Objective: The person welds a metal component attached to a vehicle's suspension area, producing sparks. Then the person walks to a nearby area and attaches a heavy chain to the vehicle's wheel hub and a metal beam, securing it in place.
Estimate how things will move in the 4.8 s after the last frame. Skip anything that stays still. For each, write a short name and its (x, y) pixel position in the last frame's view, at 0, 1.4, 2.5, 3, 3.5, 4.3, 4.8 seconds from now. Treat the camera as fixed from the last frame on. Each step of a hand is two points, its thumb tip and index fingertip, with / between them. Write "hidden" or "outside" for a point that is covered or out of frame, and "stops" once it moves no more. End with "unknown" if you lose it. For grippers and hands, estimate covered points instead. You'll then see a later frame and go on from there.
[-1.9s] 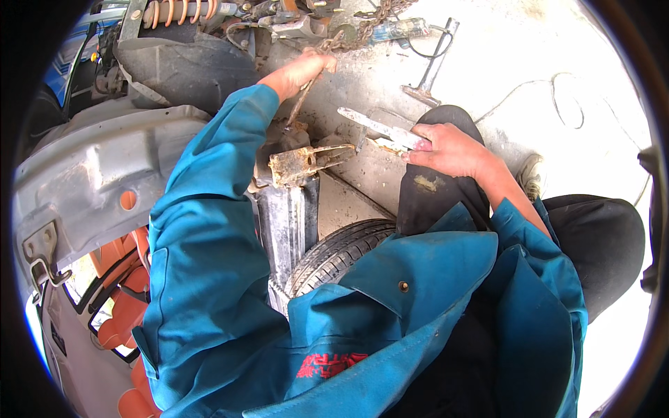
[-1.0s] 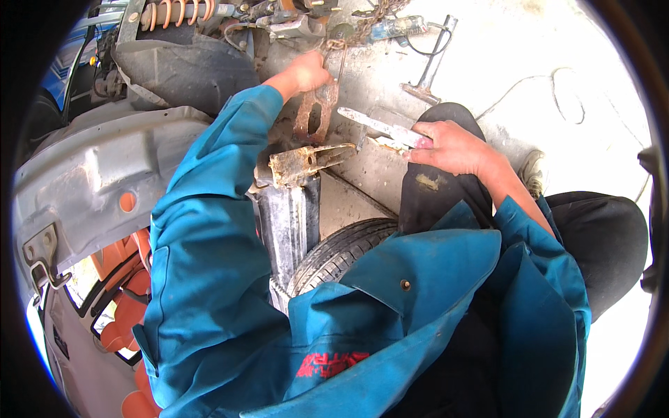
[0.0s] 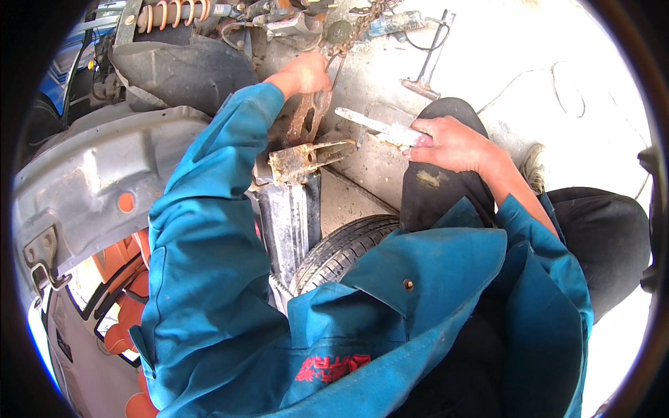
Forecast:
welding torch: (390, 130) (386, 140) (360, 151) (349, 143) stops
left hand: (327, 82)/(318, 75) (317, 73)/(303, 64) (310, 70)/(304, 65) (310, 69)/(304, 64) (312, 71)/(303, 65) (316, 71)/(306, 60) (317, 69)/(301, 66)
right hand: (412, 153)/(421, 142) (409, 162)/(423, 154) (378, 167)/(394, 161) (366, 159)/(384, 157) (364, 152)/(377, 150) (365, 156)/(370, 145) (366, 154)/(383, 151)

